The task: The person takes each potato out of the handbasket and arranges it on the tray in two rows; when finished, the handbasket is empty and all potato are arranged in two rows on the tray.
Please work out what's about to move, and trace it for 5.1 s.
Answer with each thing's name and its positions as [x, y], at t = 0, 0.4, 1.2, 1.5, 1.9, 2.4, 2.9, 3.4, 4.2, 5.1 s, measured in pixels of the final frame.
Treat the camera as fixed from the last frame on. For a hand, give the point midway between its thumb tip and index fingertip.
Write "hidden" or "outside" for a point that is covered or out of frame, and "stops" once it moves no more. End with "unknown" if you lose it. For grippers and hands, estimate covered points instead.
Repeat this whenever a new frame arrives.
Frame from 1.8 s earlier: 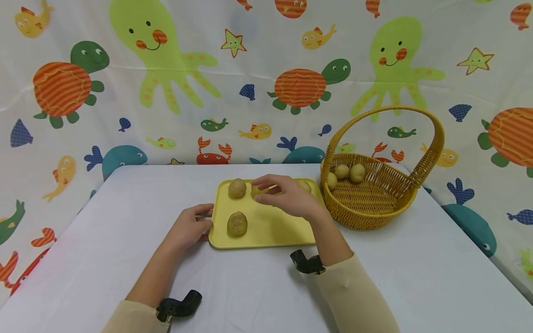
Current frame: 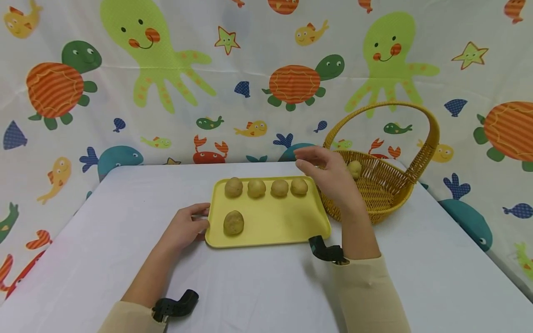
right hand: [292, 158] [314, 152] [326, 170] [323, 175] [323, 174] [323, 174] [323, 174] [323, 176] [329, 176] [330, 174]

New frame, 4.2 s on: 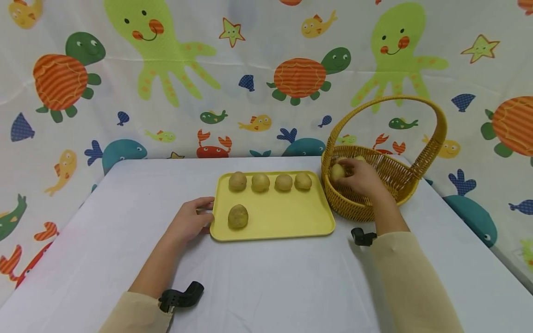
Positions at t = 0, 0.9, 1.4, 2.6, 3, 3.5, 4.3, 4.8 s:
smooth oval yellow potato: [337, 172] [339, 170] [339, 166] [307, 172] [296, 178] [284, 187] [270, 202] [266, 213]
right hand: [333, 171] [335, 170] [336, 166] [303, 170] [290, 177] [278, 187] [264, 203] [258, 211]

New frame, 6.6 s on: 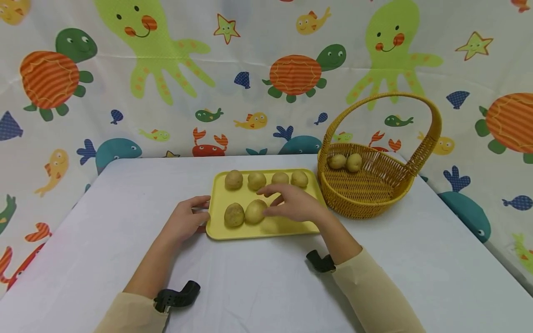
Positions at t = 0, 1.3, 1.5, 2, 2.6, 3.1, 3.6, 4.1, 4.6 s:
right hand: [255, 204] [273, 182] [278, 178] [293, 167] [311, 162] [322, 158] [331, 158] [342, 148] [343, 139]

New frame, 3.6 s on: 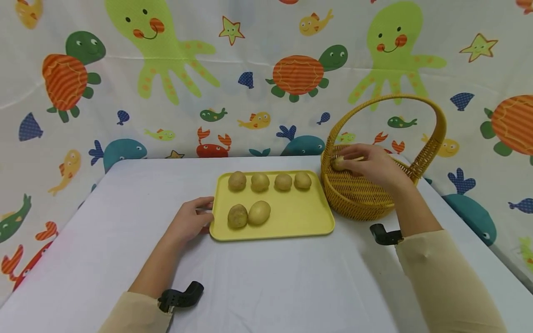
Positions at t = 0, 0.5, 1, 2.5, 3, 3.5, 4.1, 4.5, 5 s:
dimpled yellow potato: [356, 161] [356, 161] [356, 161] [356, 161] [353, 152] [351, 156] [353, 152] [358, 142] [358, 138]
right hand: [333, 158] [345, 149] [346, 140] [357, 147] [351, 147] [347, 155] [350, 150] [352, 140] [352, 137]

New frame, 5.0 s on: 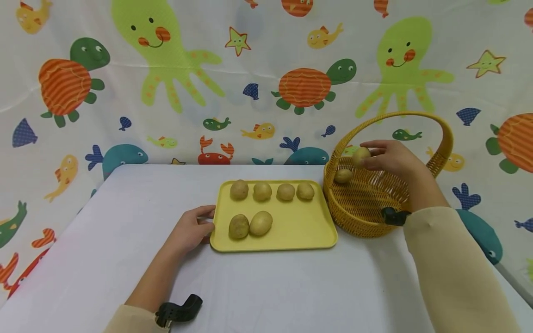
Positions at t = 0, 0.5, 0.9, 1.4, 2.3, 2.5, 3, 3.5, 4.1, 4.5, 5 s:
dimpled yellow potato: [361, 157] [357, 160] [351, 166] [339, 179] [306, 203] [301, 208] [295, 217] [293, 219] [291, 219] stops
right hand: [356, 153] [350, 156] [346, 163] [334, 176] [299, 201] [295, 206] [289, 214] [286, 216] stops

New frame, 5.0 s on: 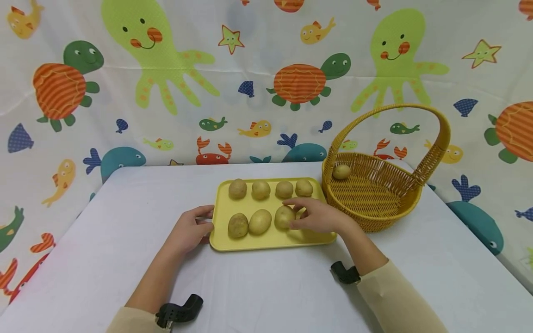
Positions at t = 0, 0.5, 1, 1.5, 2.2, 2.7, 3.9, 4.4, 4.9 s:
right hand: [282, 216] [292, 206] [307, 190] [318, 185] [331, 174] [336, 165] [344, 152] [344, 159] [341, 165]

